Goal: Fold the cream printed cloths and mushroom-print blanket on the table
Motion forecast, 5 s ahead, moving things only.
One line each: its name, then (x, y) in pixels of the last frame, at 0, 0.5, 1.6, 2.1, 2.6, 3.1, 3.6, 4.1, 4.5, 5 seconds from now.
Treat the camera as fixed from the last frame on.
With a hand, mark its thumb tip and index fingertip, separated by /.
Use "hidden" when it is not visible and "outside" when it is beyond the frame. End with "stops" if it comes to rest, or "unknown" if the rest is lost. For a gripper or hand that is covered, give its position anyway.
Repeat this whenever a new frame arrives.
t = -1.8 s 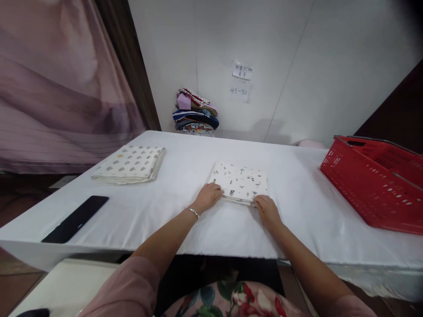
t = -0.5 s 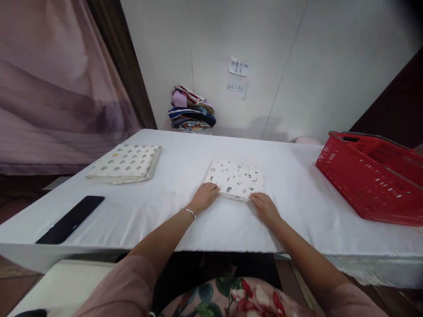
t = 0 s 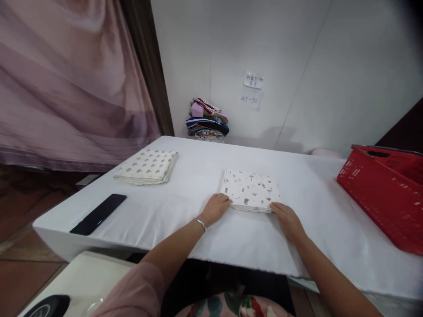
cream cloth with small prints: (249, 190) (251, 192) (252, 193) (249, 193) (243, 205) (247, 209) (256, 214) (255, 213) (252, 198) (254, 195)
left hand: (228, 206)/(231, 204) (230, 204)/(232, 206) (226, 187)/(221, 188) (229, 193)/(221, 187) (216, 190)/(209, 183) (228, 214)/(229, 214) (235, 201)/(237, 209) (236, 202)/(234, 204) (242, 200)/(243, 202) (238, 198)/(241, 201)
right hand: (278, 214)/(268, 207) (258, 213)/(254, 204) (256, 214)/(251, 204) (275, 202)/(275, 196) (270, 205)/(266, 203) (262, 195)/(264, 195) (272, 207)/(271, 207) (269, 199)/(270, 197) (252, 196)/(250, 188) (262, 220)/(249, 203)

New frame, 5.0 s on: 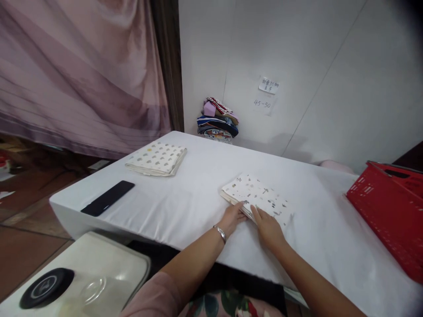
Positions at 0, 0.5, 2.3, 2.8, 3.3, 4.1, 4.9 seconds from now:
cream cloth with small prints: (258, 199) (265, 204) (274, 204) (275, 204) (272, 203) (271, 205) (266, 210)
left hand: (242, 200)/(245, 203) (246, 202)/(243, 204) (243, 193)/(245, 195) (240, 187)/(241, 191) (236, 187)/(236, 188) (241, 191)/(241, 180) (245, 203)/(235, 199)
right hand: (264, 225)/(252, 207) (292, 229)/(278, 214) (251, 210)/(250, 214) (250, 212)/(247, 211) (246, 217)/(243, 210) (279, 232)/(279, 225) (290, 212)/(292, 211)

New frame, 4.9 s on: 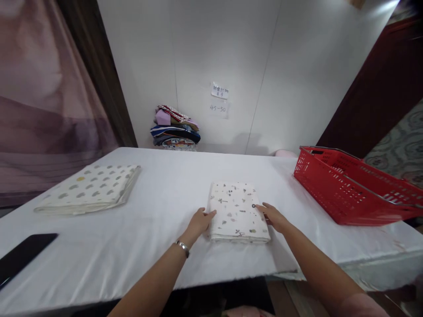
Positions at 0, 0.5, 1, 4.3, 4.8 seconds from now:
left hand: (215, 211)/(206, 209) (220, 214)/(218, 212) (229, 217)/(224, 211) (119, 216)/(123, 205) (114, 207)/(114, 197)
right hand: (256, 205)/(259, 204) (255, 206)/(247, 214) (249, 208)/(245, 198) unknown

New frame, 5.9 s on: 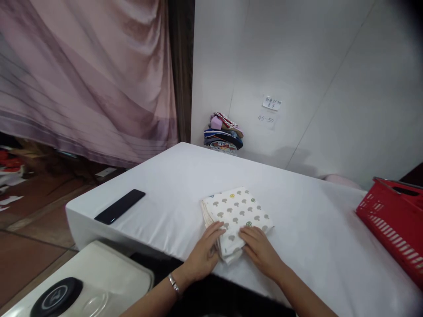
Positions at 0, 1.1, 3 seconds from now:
mushroom-print blanket: (237, 218) (253, 218) (276, 228)
left hand: (213, 254)/(226, 232) (236, 260)/(236, 242) (173, 209)/(173, 204)
right hand: (245, 246)/(237, 236) (290, 242)/(293, 234) (404, 282)/(386, 275)

